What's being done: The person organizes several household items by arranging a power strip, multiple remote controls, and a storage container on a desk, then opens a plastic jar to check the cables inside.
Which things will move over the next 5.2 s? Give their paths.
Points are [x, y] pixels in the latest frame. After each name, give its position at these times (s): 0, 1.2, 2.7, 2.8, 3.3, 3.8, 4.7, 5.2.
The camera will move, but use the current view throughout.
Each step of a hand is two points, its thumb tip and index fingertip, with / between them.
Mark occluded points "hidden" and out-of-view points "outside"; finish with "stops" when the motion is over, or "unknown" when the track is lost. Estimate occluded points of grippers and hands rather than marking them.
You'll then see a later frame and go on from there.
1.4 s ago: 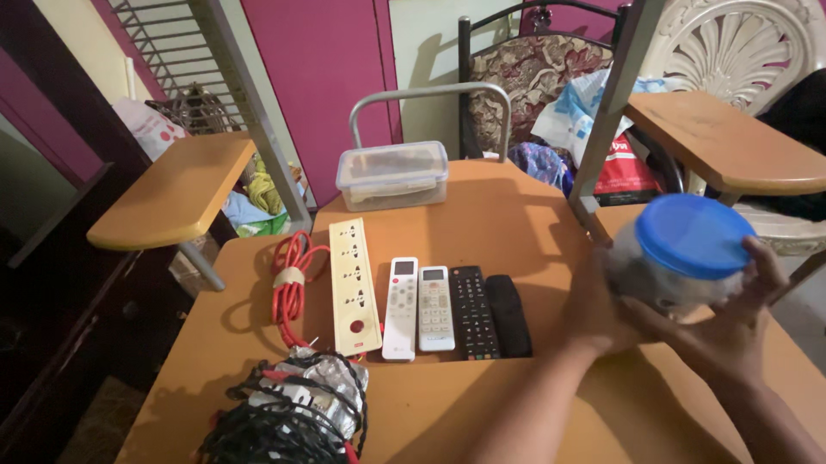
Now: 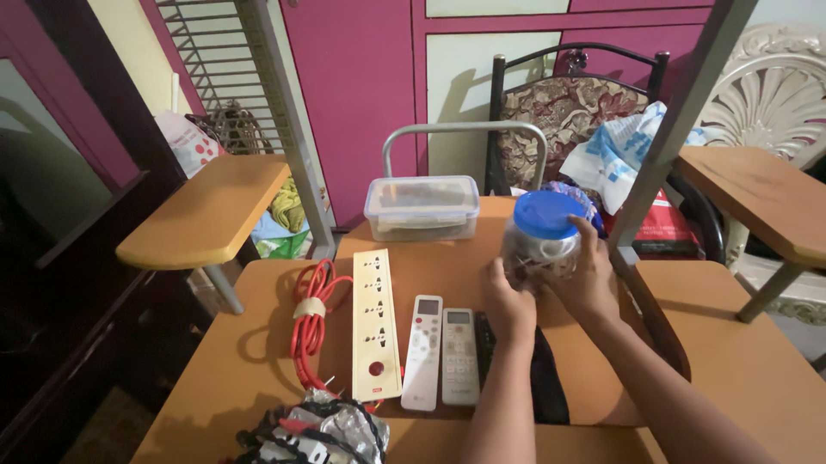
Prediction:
clear jar with blue lid: [543, 241] [517, 200] [501, 180] [500, 181] [525, 200] stops
socket box wrapped in black cord: [316, 436] [316, 436] [316, 436] [316, 436] [316, 436] [316, 436] [378, 430] [508, 291]
left hand: [526, 277]/[504, 257] [500, 258]/[501, 222] [500, 258]/[503, 223] [499, 259]/[502, 223] [492, 230]/[487, 199] [408, 339]/[389, 303] [262, 442]/[326, 417] [424, 287]/[466, 265]
right hand: [532, 276]/[577, 219] [524, 243]/[529, 237] [506, 242]/[509, 217] [506, 247]/[510, 213] [512, 312]/[509, 288] [454, 395]/[440, 389] [444, 428]/[415, 447] [611, 298]/[542, 293]

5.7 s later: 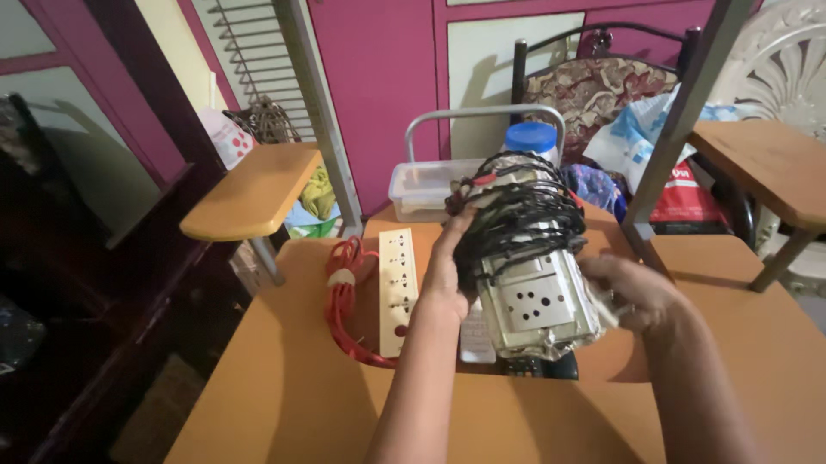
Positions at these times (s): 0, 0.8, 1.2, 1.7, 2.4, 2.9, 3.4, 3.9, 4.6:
socket box wrapped in black cord: [527, 255] [509, 233] [524, 272] [582, 248] [577, 226] [576, 218] [580, 218] stops
left hand: [459, 212]/[485, 204] [433, 203]/[470, 196] [477, 216]/[488, 230] [576, 241]/[542, 231] [569, 251]/[551, 222] [565, 244]/[552, 223] [559, 249]/[552, 233] [548, 246]/[551, 240] [554, 252]/[553, 248]
right hand: [576, 270]/[565, 276] [552, 228]/[561, 215] [539, 254]/[551, 259] [594, 229]/[598, 229] [584, 212]/[635, 217] [588, 217]/[646, 207] [588, 221]/[636, 209] [561, 229]/[592, 204] [578, 232]/[612, 216]

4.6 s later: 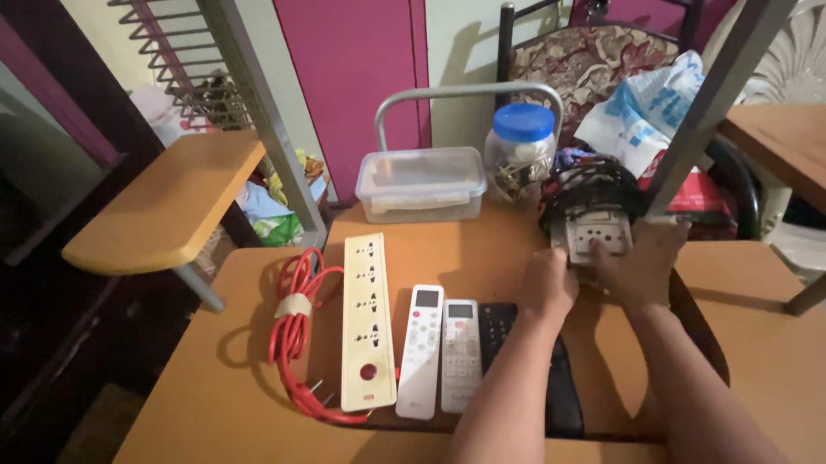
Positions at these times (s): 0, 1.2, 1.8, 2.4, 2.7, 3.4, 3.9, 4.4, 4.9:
left hand: [565, 269]/[564, 264] [573, 273]/[569, 267] [569, 271]/[567, 264] [567, 270]/[566, 264] [563, 270]/[564, 261] [566, 271]/[566, 264] [566, 268]/[567, 262] [574, 269]/[570, 260] [520, 257]/[518, 245]
right hand: [594, 243]/[637, 223] [596, 249]/[622, 225] [593, 248]/[622, 223] [594, 247]/[620, 224] [592, 245]/[620, 225] [594, 245]/[618, 229] [595, 244]/[620, 226] [598, 244]/[623, 217] [601, 243]/[630, 225]

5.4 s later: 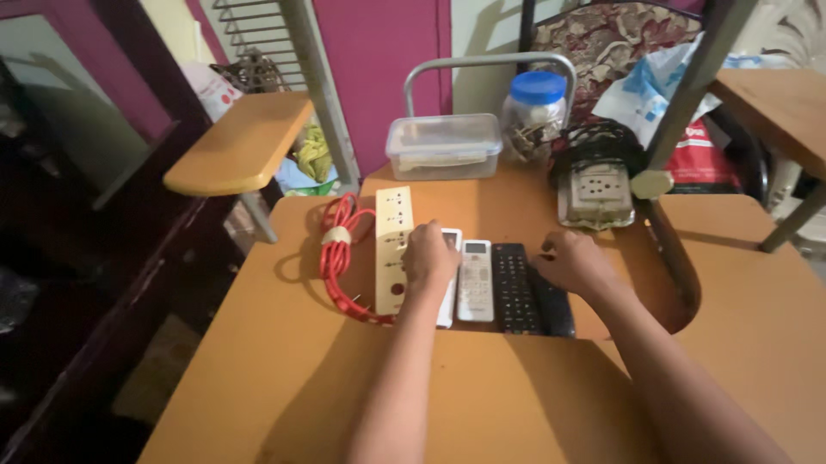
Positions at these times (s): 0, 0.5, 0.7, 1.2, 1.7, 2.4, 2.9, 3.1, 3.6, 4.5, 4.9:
cream power strip with red cord: [392, 249] [392, 249] [394, 245] [392, 245] [409, 185] [360, 175] [412, 189] [454, 166] [474, 160] [467, 180] [458, 176]
left hand: [449, 244]/[440, 238] [413, 238]/[382, 221] [352, 226]/[319, 214] [341, 251]/[335, 250] [361, 196]/[341, 194] [382, 179]/[395, 172] [391, 191]/[405, 174] [421, 179]/[438, 170] [449, 177]/[452, 178] [449, 181]/[450, 183] [454, 183]/[452, 183]
right hand: [531, 259]/[548, 249] [425, 261]/[433, 252] [391, 282]/[419, 263] [368, 293]/[408, 260] [392, 246]/[433, 208] [395, 264]/[420, 195] [467, 205]/[475, 176] [509, 157]/[519, 135] [547, 158]/[545, 159] [536, 168]/[540, 182] [493, 209]/[505, 162]

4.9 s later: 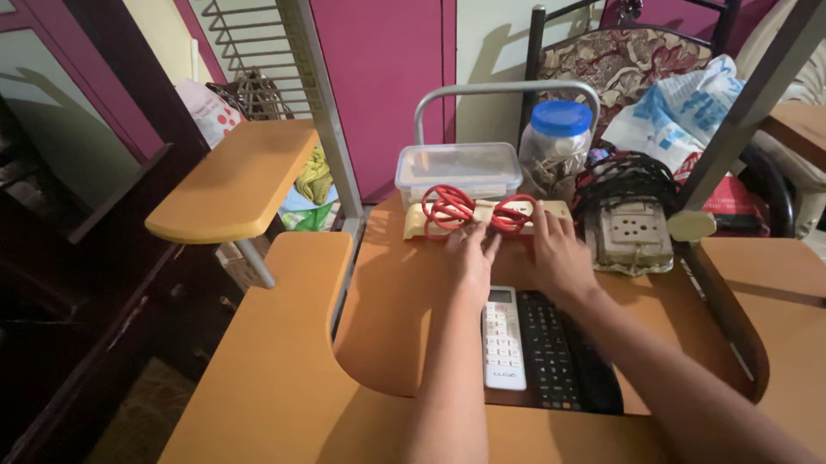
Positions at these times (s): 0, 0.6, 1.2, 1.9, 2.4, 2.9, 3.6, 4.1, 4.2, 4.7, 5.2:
smooth black oblong case: [598, 374] [598, 374] [606, 349] [639, 320] [663, 316] [690, 322] [709, 343] stops
black TV remote: [550, 351] [550, 351] [550, 351] [550, 351] [550, 351] [550, 351] [552, 341] [558, 344] [557, 345] [585, 330] [631, 321]
left hand: [480, 223]/[478, 222] [476, 240]/[461, 211] [499, 311]/[451, 281] [515, 344]/[466, 293] [584, 367]/[524, 285] [597, 398]/[538, 300] [530, 324]/[523, 294] [527, 326]/[520, 295] [528, 330]/[519, 297] stops
right hand: [526, 255]/[541, 202] [557, 252]/[557, 234] [588, 342]/[610, 328] [618, 326]/[637, 327] [641, 323]/[677, 293] [672, 331]/[705, 306] [541, 374]/[564, 331] [540, 372]/[578, 338] [541, 371]/[577, 338] [564, 337]/[591, 315] [617, 320]/[658, 298]

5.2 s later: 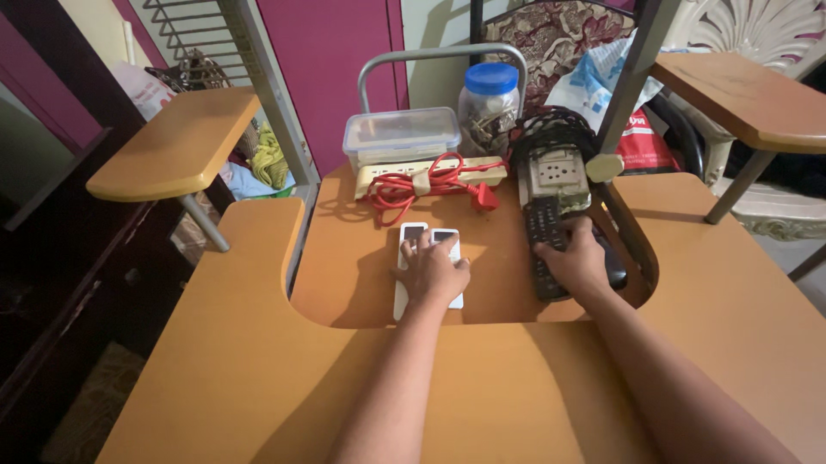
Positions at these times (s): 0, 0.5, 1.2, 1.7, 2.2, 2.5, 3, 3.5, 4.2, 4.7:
smooth black oblong case: [605, 255] [605, 255] [605, 255] [585, 243] [560, 244] [562, 252] stops
black TV remote: [549, 247] [525, 246] [520, 234] [525, 239] stops
short white AC remote: [447, 267] [447, 267] [447, 267] [447, 267] [447, 267] [447, 267] [452, 261] [481, 245] stops
long white remote with red button: [409, 269] [409, 269] [409, 269] [409, 269] [409, 269] [418, 265] [418, 267] [416, 266] [420, 260] [421, 257]
left hand: [463, 266]/[456, 237] [464, 266]/[456, 237] [465, 266]/[457, 237] [465, 266]/[458, 236] [465, 268]/[454, 239] [422, 243]/[414, 229] [418, 250]/[408, 236] [435, 270]/[413, 246] [438, 264]/[417, 249] [441, 251]/[414, 241]
right hand: [537, 248]/[570, 227] [513, 260]/[539, 239] [503, 256]/[527, 221] [566, 256]/[594, 243] [553, 243]/[570, 227] [455, 281]/[470, 246] [441, 292]/[457, 258] [472, 273]/[492, 252] [469, 271]/[495, 259] [444, 297]/[447, 262]

